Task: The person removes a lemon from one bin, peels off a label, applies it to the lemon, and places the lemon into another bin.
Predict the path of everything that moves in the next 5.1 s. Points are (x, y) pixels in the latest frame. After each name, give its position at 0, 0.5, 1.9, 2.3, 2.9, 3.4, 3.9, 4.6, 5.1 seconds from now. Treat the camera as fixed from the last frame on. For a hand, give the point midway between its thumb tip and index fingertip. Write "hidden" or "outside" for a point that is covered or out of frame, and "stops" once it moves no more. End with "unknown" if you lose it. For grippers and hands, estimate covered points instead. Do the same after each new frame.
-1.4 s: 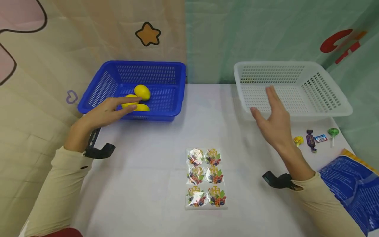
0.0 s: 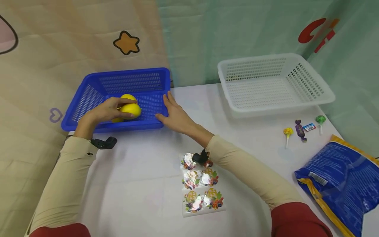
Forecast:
yellow lemon: (130, 111) (139, 102) (195, 108) (199, 116) stops
sheet of fruit labels: (201, 183) (201, 183) (201, 183) (201, 183) (201, 183) (200, 182) (202, 156) (203, 150) (201, 172)
fruit label sticker: (189, 161) (189, 161) (189, 161) (189, 161) (189, 161) (189, 161) (191, 138) (192, 134) (195, 125)
fruit label sticker: (206, 159) (206, 159) (206, 159) (206, 159) (206, 159) (205, 158) (209, 136) (212, 132) (208, 150)
left hand: (133, 109) (141, 101) (195, 106) (198, 114) (196, 115) (197, 115) (196, 122) (191, 129) (189, 123)
right hand: (158, 104) (158, 104) (193, 107) (197, 115) (206, 115) (203, 159) (206, 139) (210, 133) (206, 152)

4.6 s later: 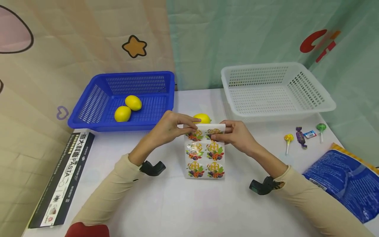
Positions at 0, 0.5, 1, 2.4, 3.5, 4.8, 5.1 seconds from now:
yellow lemon: (201, 120) (201, 120) (201, 120) (197, 127) (198, 133) (203, 127) (202, 126)
sheet of fruit labels: (205, 151) (202, 173) (202, 180) stops
fruit label sticker: (195, 135) (198, 126) (197, 125) (199, 126) (199, 132) (203, 128) (203, 126)
fruit label sticker: (214, 134) (210, 152) (208, 159) stops
left hand: (194, 131) (193, 124) (191, 122) (192, 123) (198, 123) (201, 128) (202, 126)
right hand: (212, 135) (207, 154) (216, 140) (193, 127) (194, 133) (198, 129) (200, 126)

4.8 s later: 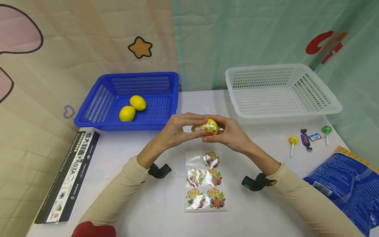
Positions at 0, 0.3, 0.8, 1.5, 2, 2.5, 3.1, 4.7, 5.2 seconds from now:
yellow lemon: (207, 128) (206, 126) (207, 127) (204, 127) (205, 123) (234, 103) (256, 107) (247, 113) (247, 113)
fruit label sticker: (206, 128) (206, 126) (208, 128) (205, 127) (207, 123) (235, 102) (259, 106) (248, 111) (248, 111)
left hand: (204, 129) (205, 127) (206, 129) (203, 128) (206, 124) (235, 102) (259, 105) (250, 104) (215, 99)
right hand: (201, 129) (203, 126) (207, 128) (291, 87) (337, 93) unknown

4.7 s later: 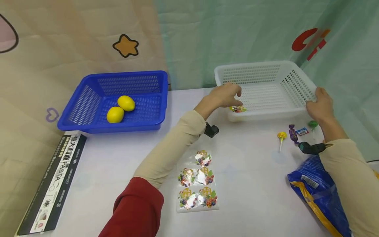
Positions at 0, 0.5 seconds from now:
left hand: (240, 101) (205, 97)

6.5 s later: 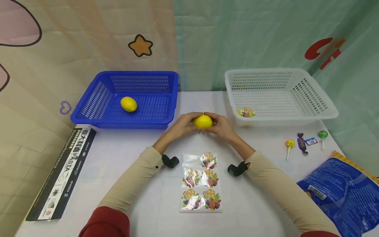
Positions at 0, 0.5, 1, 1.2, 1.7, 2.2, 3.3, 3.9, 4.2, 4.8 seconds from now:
yellow lemon: (203, 122) (202, 123) (203, 124) (202, 126) (202, 127) (204, 127) (204, 127) (203, 127) (200, 132) (200, 135)
sheet of fruit labels: (201, 181) (201, 181) (200, 181) (201, 180) (202, 167) (201, 164) (198, 185) stops
fruit label sticker: (208, 160) (208, 160) (208, 160) (209, 161) (207, 147) (207, 143) (201, 137) stops
left hand: (200, 121) (200, 122) (201, 122) (202, 122) (201, 121) (207, 138) (201, 132) (200, 132) (200, 130) (202, 129)
right hand: (203, 121) (212, 130) (209, 164) (211, 165) (213, 154) (211, 150) (215, 149) (203, 127) (199, 131) (197, 135)

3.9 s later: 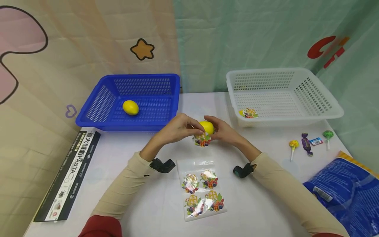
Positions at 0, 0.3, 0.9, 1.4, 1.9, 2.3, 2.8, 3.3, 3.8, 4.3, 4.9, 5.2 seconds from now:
yellow lemon: (205, 128) (202, 133) (201, 136) (203, 138) (204, 138) (204, 137) (205, 138) (207, 137) (208, 135) (210, 127) stops
fruit label sticker: (203, 139) (202, 137) (203, 136) (204, 138) (206, 138) (206, 137) (207, 138) (209, 137) (210, 134) (212, 127) stops
left hand: (202, 134) (202, 132) (203, 130) (205, 131) (206, 130) (206, 130) (206, 128) (207, 135) (210, 134) (211, 127) stops
right hand: (205, 128) (201, 132) (199, 136) (200, 138) (202, 139) (203, 138) (204, 138) (204, 136) (207, 134) (210, 125) stops

